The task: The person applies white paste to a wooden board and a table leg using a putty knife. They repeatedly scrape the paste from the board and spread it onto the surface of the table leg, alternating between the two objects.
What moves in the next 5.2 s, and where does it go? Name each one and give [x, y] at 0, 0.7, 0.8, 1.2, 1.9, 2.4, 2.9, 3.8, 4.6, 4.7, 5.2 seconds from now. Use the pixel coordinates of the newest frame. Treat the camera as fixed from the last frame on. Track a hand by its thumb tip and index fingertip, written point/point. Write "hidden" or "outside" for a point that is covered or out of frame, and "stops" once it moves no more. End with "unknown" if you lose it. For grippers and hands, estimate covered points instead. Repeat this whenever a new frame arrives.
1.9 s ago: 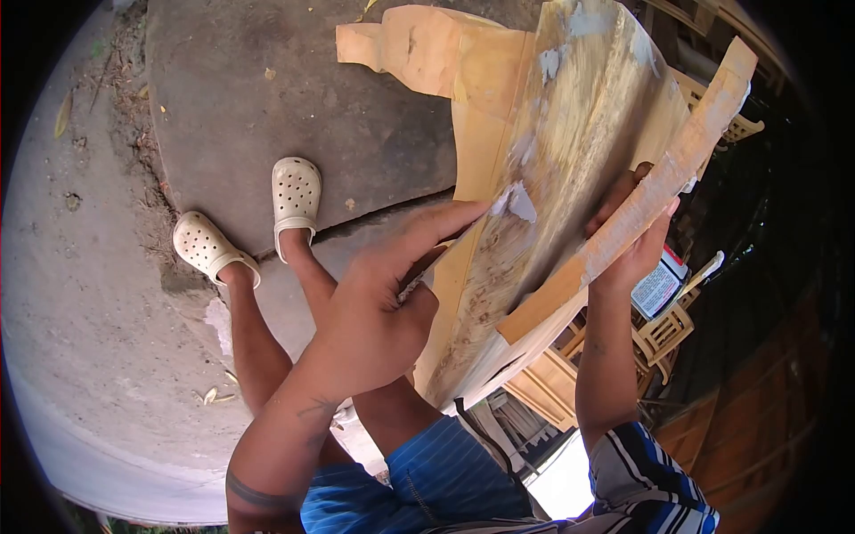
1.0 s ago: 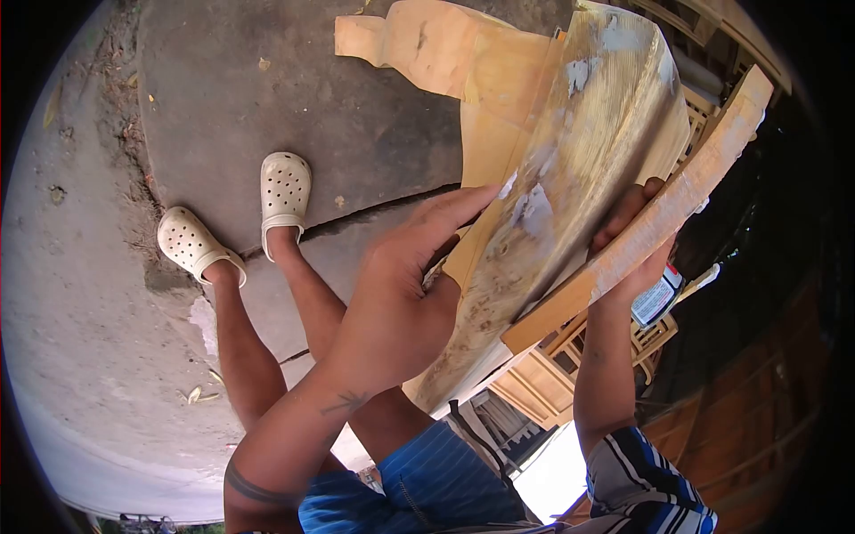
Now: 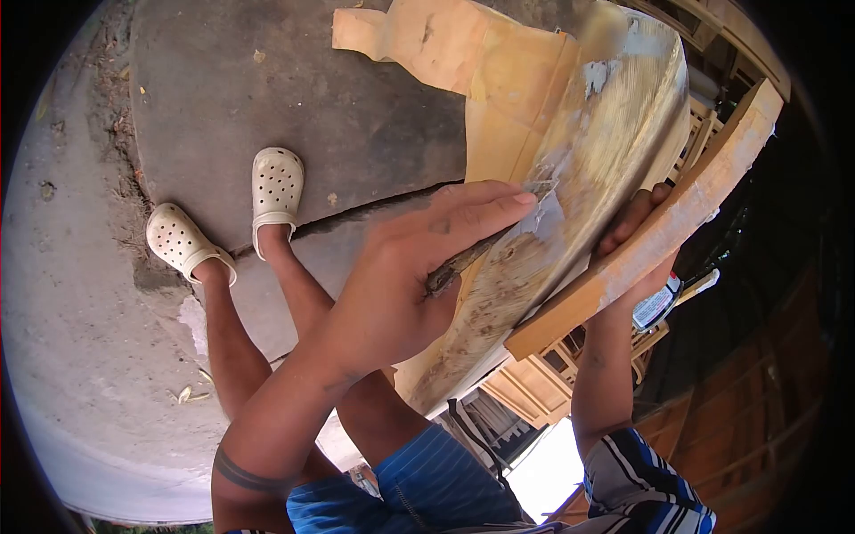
flat metal putty scraper: [484, 244] [564, 458] [483, 480] outside [284, 468] [401, 222] [445, 227] [455, 255] [491, 271] [484, 268] [473, 279]
orange wooden board with paste: [671, 227] [624, 230] [571, 294] [313, 352] [460, 287] [604, 309] [611, 293] [603, 294] [605, 290] [606, 288] [615, 292]
left hand: [437, 275]/[529, 208] [470, 486]/[623, 507] [446, 518]/outside outside [255, 475]/[313, 444] [368, 232]/[429, 192] [425, 253]/[472, 203] [451, 270]/[490, 223] [478, 288]/[504, 248] [478, 286]/[506, 248] [449, 316]/[480, 271]
right hand: [691, 231]/[646, 184] [676, 260]/[616, 210] [661, 302]/[578, 252] [418, 396]/[391, 328] [601, 267]/[523, 233] [648, 291]/[630, 251] [644, 290]/[631, 243] [651, 295]/[634, 247] [650, 294]/[625, 260] [650, 293]/[626, 267] [652, 295]/[635, 246]

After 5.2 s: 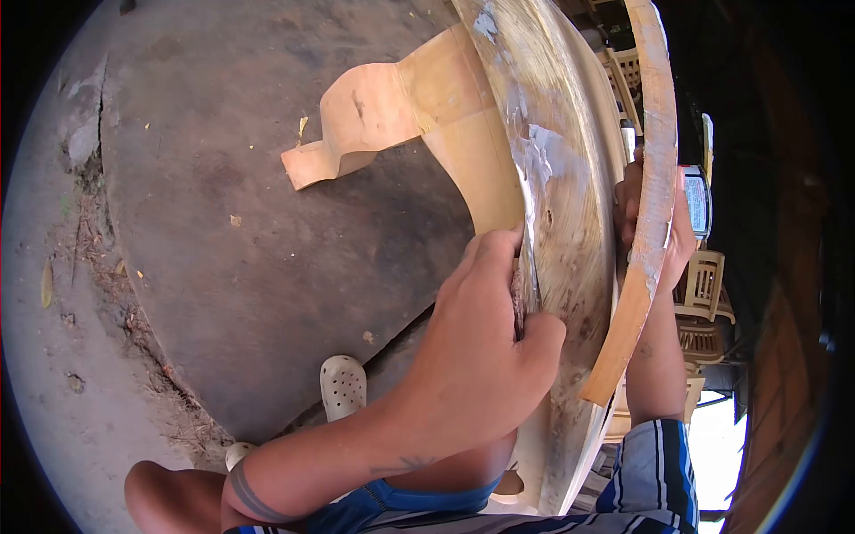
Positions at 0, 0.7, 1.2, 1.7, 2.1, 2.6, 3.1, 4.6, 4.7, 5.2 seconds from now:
flat metal putty scraper: [526, 274] [456, 329] hidden outside hidden [245, 377] [454, 314] [544, 225] [521, 218] [378, 227]
orange wooden board with paste: [656, 200] [638, 194] [720, 380] [657, 311] [564, 310] [695, 267] [659, 208] [646, 202] [647, 202] [667, 209]
left hand: [528, 326]/[528, 266] [433, 364]/[459, 256] unknown
right hand: [681, 169]/[634, 147] [680, 166]/[631, 155] [811, 281]/[703, 272] [758, 283]/[627, 260] [670, 235]/[566, 245] [761, 247]/[679, 226] [681, 173]/[642, 174] [679, 177]/[630, 163] [679, 178]/[630, 163] [686, 182]/[641, 168]

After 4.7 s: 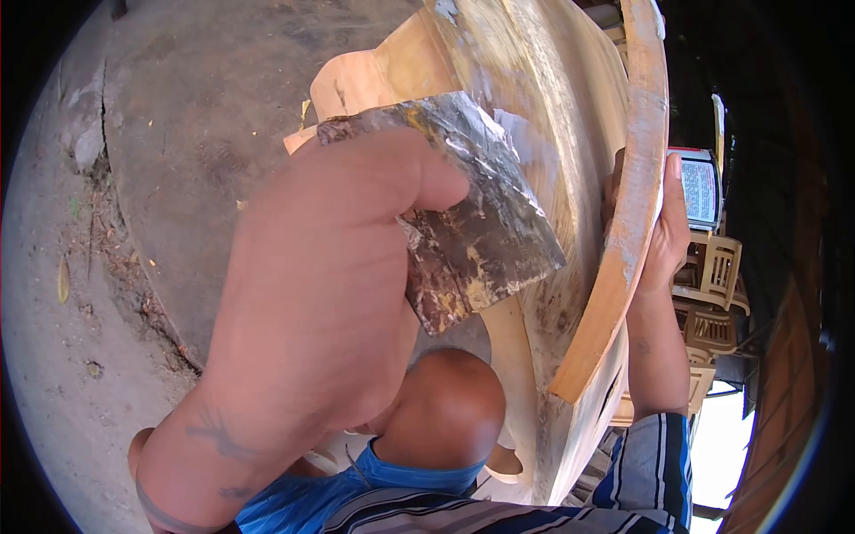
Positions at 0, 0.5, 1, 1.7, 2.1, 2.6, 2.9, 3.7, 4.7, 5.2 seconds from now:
flat metal putty scraper: [454, 214] [333, 222] [327, 284] [339, 279] [402, 361] [379, 205] [411, 168] [445, 270] [502, 235] [508, 222]
orange wooden board with paste: [641, 187] [662, 196] [679, 224] [667, 210] [607, 184] [629, 155] [607, 167] [608, 177] [635, 166] [639, 166]
left hand: [424, 172]/[469, 146] [293, 239]/[323, 184] [313, 307]/[324, 253] [320, 306]/[335, 239] [388, 392]/[390, 242] [322, 258]/[419, 154] [361, 214]/[447, 124] [431, 265]/[453, 211] [486, 199]/[494, 186] [488, 183]/[500, 176]
right hand: [679, 162]/[622, 143] [685, 167]/[632, 149] [683, 218]/[642, 165] [695, 175]/[648, 161] [687, 146]/[602, 129] [687, 114]/[621, 95] [662, 105]/[602, 91] [667, 120]/[607, 90] [670, 131]/[618, 109] [674, 129]/[623, 105]

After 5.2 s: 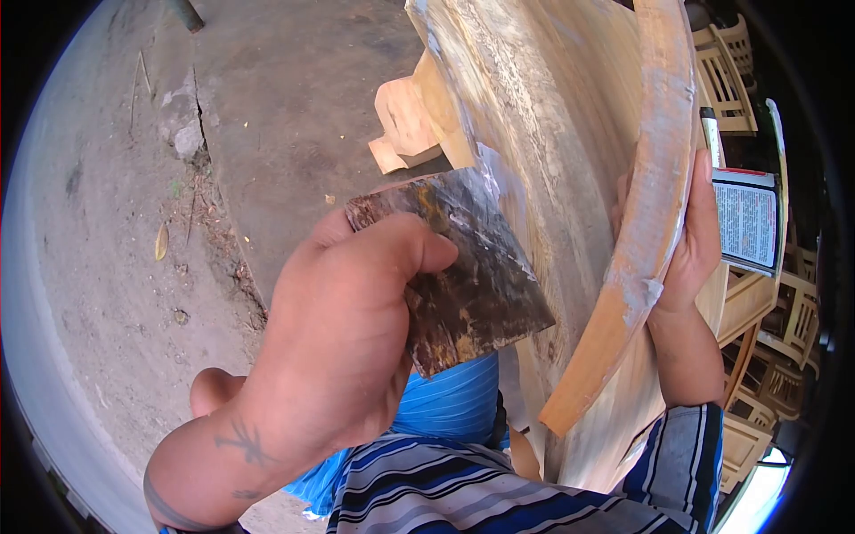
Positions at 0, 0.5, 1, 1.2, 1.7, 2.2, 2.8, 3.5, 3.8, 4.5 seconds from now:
flat metal putty scraper: [452, 270] [449, 255] [375, 264] [383, 297] [319, 305] [414, 203] [440, 204] [463, 229] [465, 245] [405, 278]
orange wooden board with paste: [655, 207] [655, 208] [645, 204] [624, 201] [655, 278] [654, 206] [671, 223] [674, 232] [676, 234] [639, 225]
left hand: [423, 241]/[462, 226] [401, 219]/[444, 210] [352, 281]/[378, 220] [372, 337]/[383, 255] [306, 334]/[356, 320] [382, 229]/[437, 170] [391, 227]/[454, 194] [425, 259]/[479, 239] [435, 271]/[480, 255] [397, 313]/[398, 241]
right hand: [702, 161]/[639, 133] [689, 168]/[646, 129] [702, 154]/[637, 122] [697, 149]/[618, 127] [749, 204]/[647, 174] [703, 147]/[646, 133] [711, 148]/[657, 123] [688, 161]/[673, 125] [702, 167]/[664, 129] [690, 145]/[629, 123]

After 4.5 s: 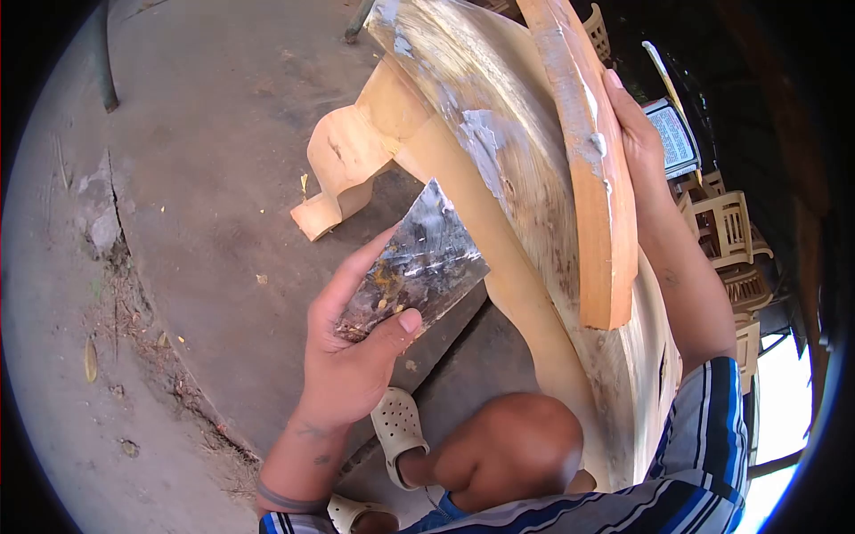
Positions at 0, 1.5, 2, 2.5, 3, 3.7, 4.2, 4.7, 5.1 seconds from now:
flat metal putty scraper: [414, 267] [429, 185] [436, 200] [414, 203] [408, 246] [468, 245] [504, 249] [508, 239] [491, 224]
orange wooden board with paste: [597, 147] [623, 145] [627, 150] [629, 153] [615, 165] [535, 27] [529, 16] stops
left hand: [414, 314]/[396, 228] [399, 227]/[432, 142] [417, 250]/[432, 159] [398, 248]/[411, 164] [386, 228]/[399, 210] [437, 231]/[441, 239] [489, 247]/[492, 246] [491, 235]/[485, 239] [477, 217]/[475, 226]
right hand: [611, 70]/[561, 77] [629, 86]/[583, 90] [633, 98]/[588, 92] [636, 96]/[591, 89] [631, 98]/[578, 99] outside/[505, 18] outside/[472, 4] stops

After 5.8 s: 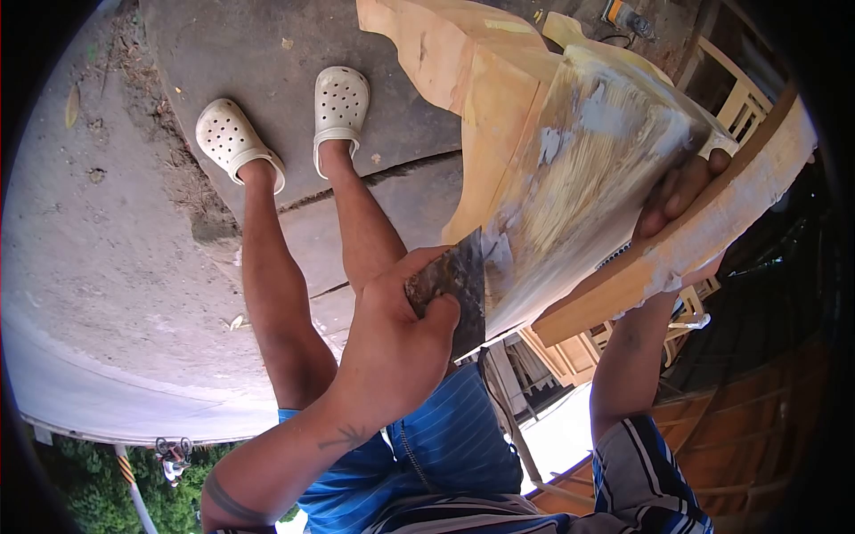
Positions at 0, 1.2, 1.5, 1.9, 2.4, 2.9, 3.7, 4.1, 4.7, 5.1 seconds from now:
flat metal putty scraper: [450, 294] [391, 287] [390, 297] [364, 286] [359, 297] [407, 269] [418, 257] [420, 253] [424, 238] [411, 225]
orange wooden board with paste: [695, 234] [697, 240] [701, 238] [709, 232] [707, 226] [699, 256] [702, 255] [711, 261] [717, 265] [721, 266]
left hand: [442, 296]/[458, 263] [384, 292]/[397, 242] [383, 301]/[396, 261] [362, 295]/[377, 266] [359, 297]/[374, 278] [404, 264]/[417, 227] [398, 247]/[424, 230] [404, 244]/[426, 223] [403, 230]/[415, 197] [391, 215]/[405, 181]
right hand: [740, 210]/[712, 148] [741, 219]/[712, 154] [730, 217]/[711, 150] [709, 267]/[711, 154] [737, 208]/[712, 152] [722, 238]/[712, 170] [712, 223]/[682, 174] [717, 234]/[689, 185] [726, 232]/[701, 185] [731, 219]/[706, 173]

